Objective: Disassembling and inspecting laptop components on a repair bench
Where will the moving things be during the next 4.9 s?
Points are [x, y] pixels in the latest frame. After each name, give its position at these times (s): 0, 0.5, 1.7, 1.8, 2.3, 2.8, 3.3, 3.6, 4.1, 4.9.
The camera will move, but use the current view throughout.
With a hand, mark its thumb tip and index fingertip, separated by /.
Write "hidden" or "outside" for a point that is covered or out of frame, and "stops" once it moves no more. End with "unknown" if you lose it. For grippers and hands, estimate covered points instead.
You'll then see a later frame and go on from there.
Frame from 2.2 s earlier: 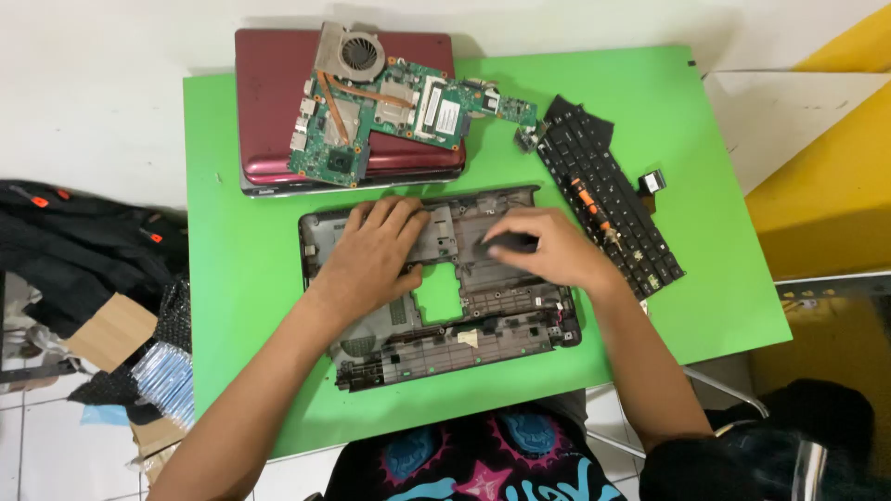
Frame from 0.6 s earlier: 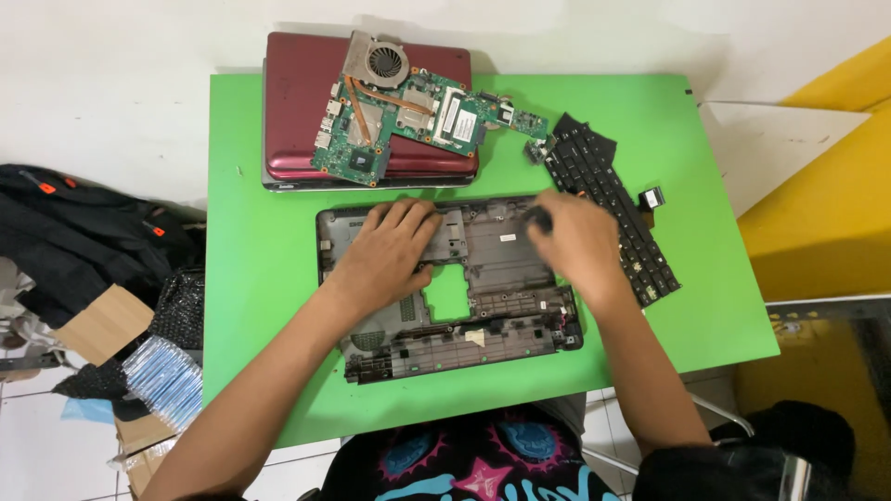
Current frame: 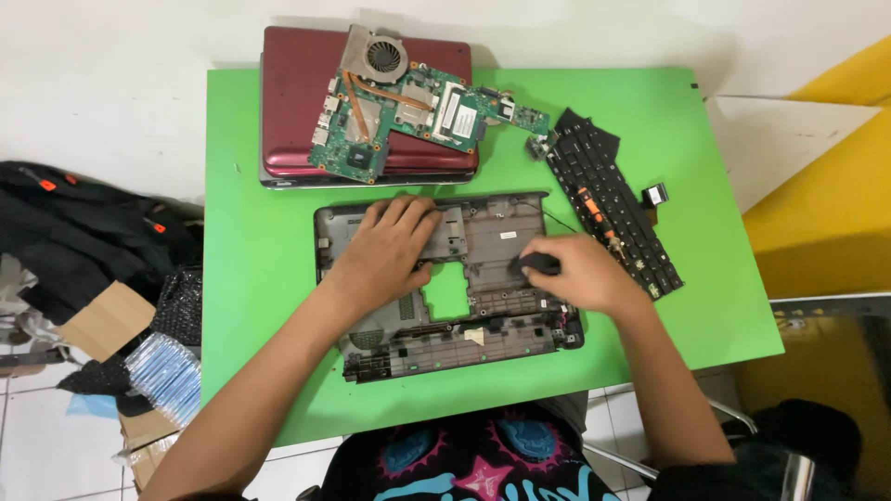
black cleaning cloth: [537, 264] [530, 267] [520, 265] [533, 241] [519, 254] [518, 244] [525, 248] [527, 247] [528, 246] [512, 240]
left hand: [425, 267]/[436, 219] [425, 268]/[436, 219] [422, 269]/[435, 219] [422, 268]/[434, 219] [423, 269]/[436, 219] [427, 269]/[437, 223] [472, 278]/[467, 272] [471, 274]/[464, 271] [464, 253]/[469, 251] [451, 251]/[457, 238]
right hand: [527, 280]/[522, 262] [523, 281]/[519, 265] [507, 272]/[494, 259] [527, 258]/[521, 234] [511, 266]/[506, 244] [507, 261]/[506, 237] [515, 260]/[508, 240] [516, 259]/[510, 241] [517, 258]/[512, 242] [498, 247]/[502, 228]

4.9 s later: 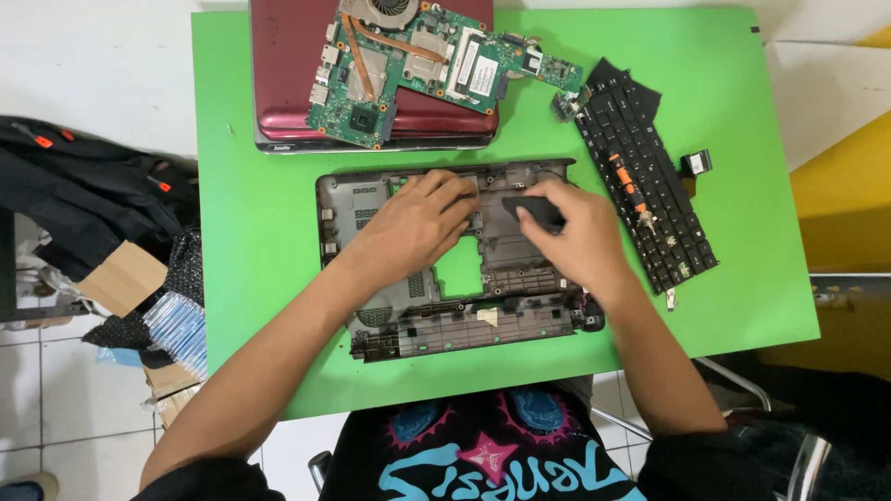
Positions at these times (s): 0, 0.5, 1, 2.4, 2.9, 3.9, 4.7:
black cleaning cloth: [533, 212] [530, 225] [548, 214] [565, 255] [561, 234] [517, 246] [522, 223]
left hand: [466, 224]/[473, 210] [478, 244]/[480, 227] [487, 246]/[482, 242] [441, 200]/[448, 172] stops
right hand: [518, 219]/[523, 198] [517, 230]/[526, 214] [536, 218]/[539, 204] [552, 262]/[546, 245] [565, 209]/[569, 199] [588, 218]/[579, 212] [590, 203]/[589, 194]

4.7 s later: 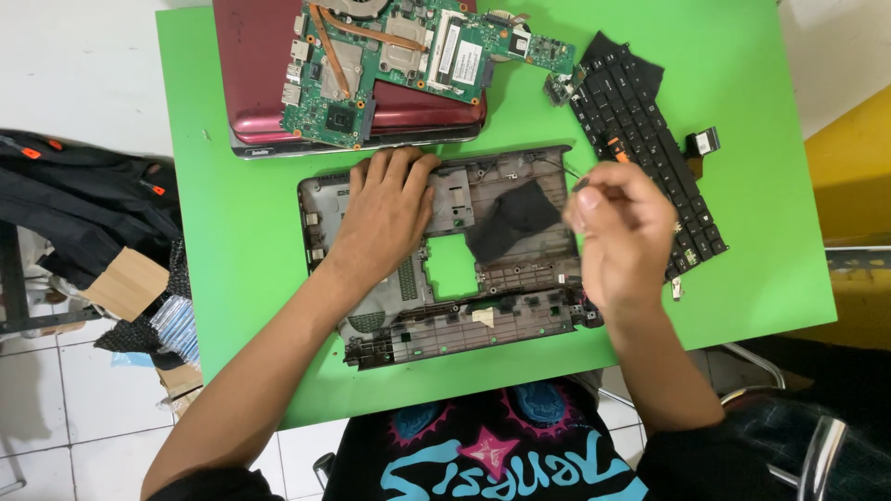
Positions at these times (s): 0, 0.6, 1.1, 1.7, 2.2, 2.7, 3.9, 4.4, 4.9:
black cleaning cloth: [511, 221] [511, 221] [511, 221] [511, 220] [525, 217] [554, 200] [507, 205] [512, 208] [517, 208]
left hand: [428, 192]/[435, 164] [430, 192]/[436, 162] [428, 193]/[435, 162] [429, 193]/[436, 161] [430, 198]/[435, 171] [435, 204]/[434, 173] [429, 242]/[424, 169] stops
right hand: [583, 198]/[582, 187] [550, 292]/[566, 285] [681, 156]/[674, 158] [541, 196]/[548, 212] [530, 224]/[521, 210] [540, 199]/[551, 189] [511, 229]/[502, 192] [527, 224]/[500, 205] [511, 212]/[500, 201]

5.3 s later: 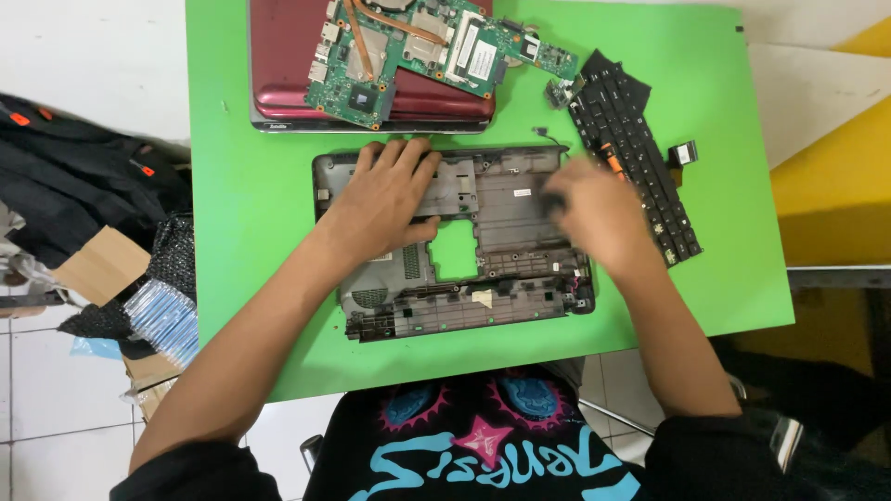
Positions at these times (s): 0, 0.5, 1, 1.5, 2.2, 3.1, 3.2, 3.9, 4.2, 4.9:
black cleaning cloth: [551, 200] [558, 231] [551, 226] [536, 251] [522, 293] [497, 312] [514, 310] [561, 303] [596, 257] [577, 264]
right hand: [560, 213]/[548, 197] [561, 238]/[554, 235] [550, 231]/[539, 208] [527, 242]/[516, 238] [547, 294]/[510, 280] [531, 324]/[494, 313] [546, 321]/[517, 311] [558, 301]/[551, 300] [607, 264]/[581, 243] [574, 273]/[565, 265]

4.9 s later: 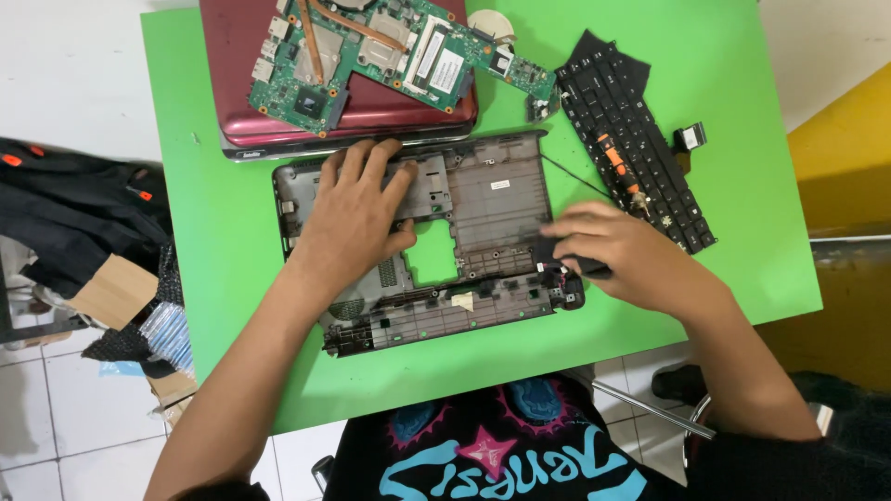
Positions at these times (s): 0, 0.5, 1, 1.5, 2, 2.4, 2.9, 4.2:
black cleaning cloth: [565, 256] [562, 257] [552, 261] [556, 265] [559, 261] [568, 263] [619, 241] [569, 275]
left hand: [402, 227]/[408, 171] [403, 226]/[407, 172] [403, 228]/[409, 171] [407, 229]/[406, 176] [404, 224]/[408, 167] [404, 222]/[408, 168] [510, 335]/[535, 266] [539, 328]/[555, 310]
right hand: [563, 266]/[553, 258] [572, 261]/[556, 257] [566, 263]/[550, 257] [554, 266]/[544, 255] [565, 266]/[553, 259] [579, 268]/[567, 264] [599, 245]/[594, 212] [584, 278]/[561, 263]

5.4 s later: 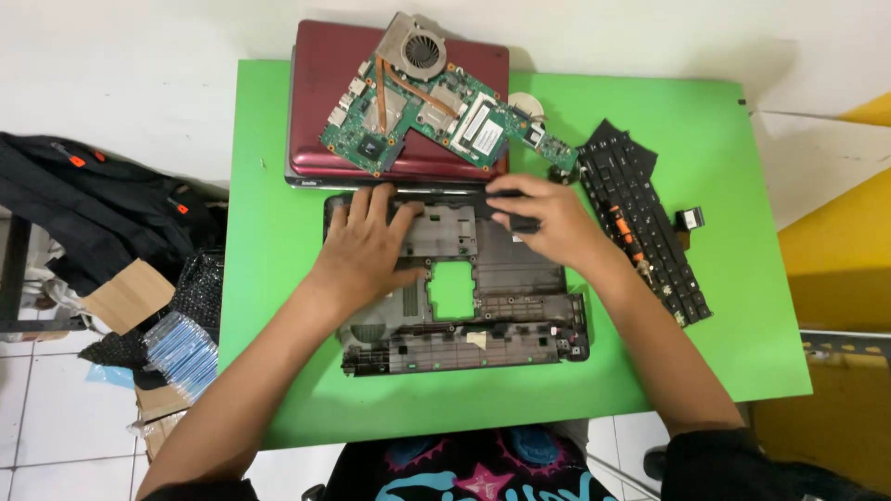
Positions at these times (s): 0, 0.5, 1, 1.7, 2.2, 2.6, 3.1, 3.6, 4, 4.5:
black cleaning cloth: [515, 212] [534, 216] [470, 202] [492, 195] [471, 207] [487, 203] [472, 198] [485, 202] [488, 204] [473, 206]
right hand: [495, 216]/[488, 205] [519, 219]/[516, 206] [468, 209]/[455, 195] [495, 205]/[486, 187] [474, 218]/[464, 208] [494, 213]/[485, 201] [476, 210]/[466, 192] [489, 211]/[482, 200] [495, 215]/[485, 196] [474, 212]/[468, 197]

